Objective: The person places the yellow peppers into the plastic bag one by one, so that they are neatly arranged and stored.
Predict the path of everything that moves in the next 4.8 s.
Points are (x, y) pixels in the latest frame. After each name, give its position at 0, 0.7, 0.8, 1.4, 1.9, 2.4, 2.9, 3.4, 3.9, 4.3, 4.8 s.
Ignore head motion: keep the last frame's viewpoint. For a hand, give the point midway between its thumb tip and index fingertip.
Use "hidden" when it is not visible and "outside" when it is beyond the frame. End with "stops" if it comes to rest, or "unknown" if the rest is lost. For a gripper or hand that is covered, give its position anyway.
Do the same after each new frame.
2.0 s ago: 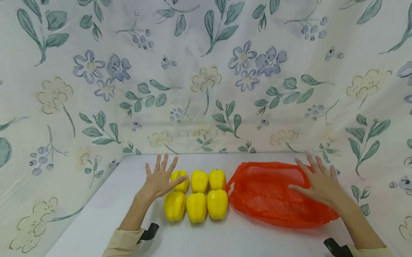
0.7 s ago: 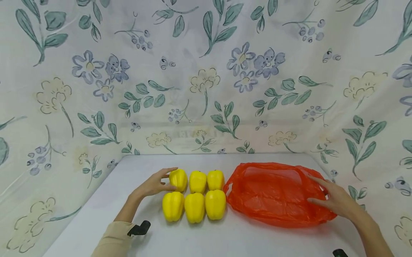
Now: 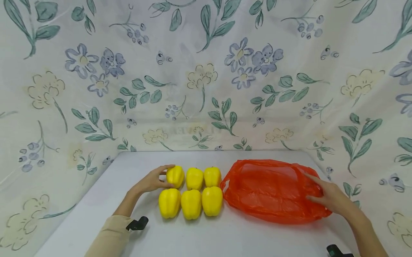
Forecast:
yellow bell pepper: (175, 176) (175, 176) (174, 175) (175, 165) (188, 160) (206, 160) (226, 165) (249, 173) (263, 181) (270, 184) (280, 182)
left hand: (171, 176) (169, 175) (169, 175) (170, 166) (183, 161) (200, 161) (221, 165) (244, 173) (258, 181) (266, 184) (277, 183)

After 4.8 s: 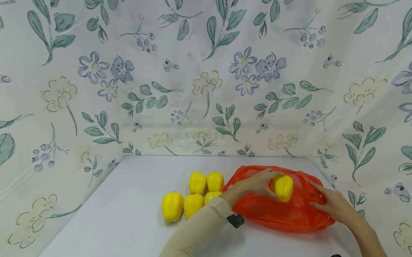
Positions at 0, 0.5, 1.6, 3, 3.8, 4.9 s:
yellow bell pepper: (283, 188) (287, 189) (292, 188) stops
left hand: (280, 188) (282, 188) (287, 187) (273, 195) (201, 187) (169, 194)
right hand: (306, 195) (305, 194) (304, 194) (304, 194) (304, 192) (302, 183)

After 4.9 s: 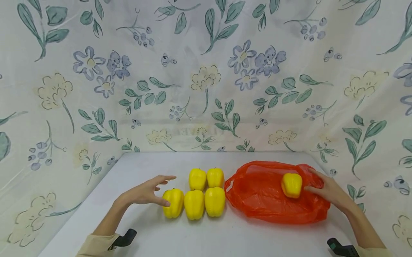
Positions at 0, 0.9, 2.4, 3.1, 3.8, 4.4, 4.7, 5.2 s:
yellow bell pepper: (173, 203) (173, 203) (199, 176) (226, 174) (255, 175) (264, 178) (267, 181) (271, 182)
left hand: (169, 191) (169, 201) (193, 177) (221, 173) (250, 176) (260, 179) (263, 180) (267, 181)

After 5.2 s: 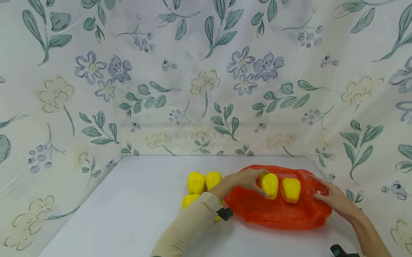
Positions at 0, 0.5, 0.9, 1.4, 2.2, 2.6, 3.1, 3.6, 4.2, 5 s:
yellow bell pepper: (190, 202) (190, 202) (190, 202) (190, 202) (190, 202) (190, 202) (190, 202) (190, 202) (190, 202) (195, 212)
left hand: (266, 184) (269, 183) (269, 183) (268, 185) (268, 187) (258, 194) (219, 189) (196, 190) (186, 200) (188, 207)

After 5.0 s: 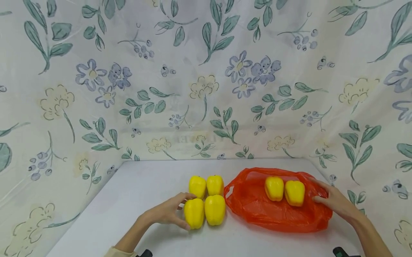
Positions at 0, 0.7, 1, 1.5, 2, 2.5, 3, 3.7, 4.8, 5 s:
yellow bell pepper: (194, 213) (194, 213) (194, 214) (193, 217) (192, 216) (190, 202) (222, 190) (254, 186) (257, 183) (257, 183)
left hand: (189, 211) (190, 211) (190, 210) (190, 211) (189, 211) (187, 197) (219, 188) (251, 184) stops

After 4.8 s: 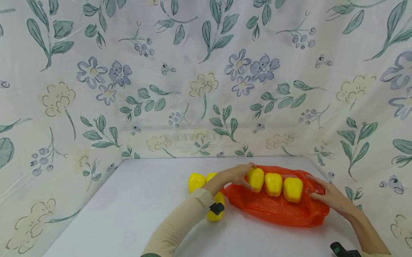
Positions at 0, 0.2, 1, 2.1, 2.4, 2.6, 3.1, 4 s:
left hand: (251, 179) (251, 178) (251, 178) (234, 169) (232, 172) (231, 174) (212, 178) (206, 204)
right hand: (303, 185) (302, 186) (302, 186) (299, 184) (296, 180) stops

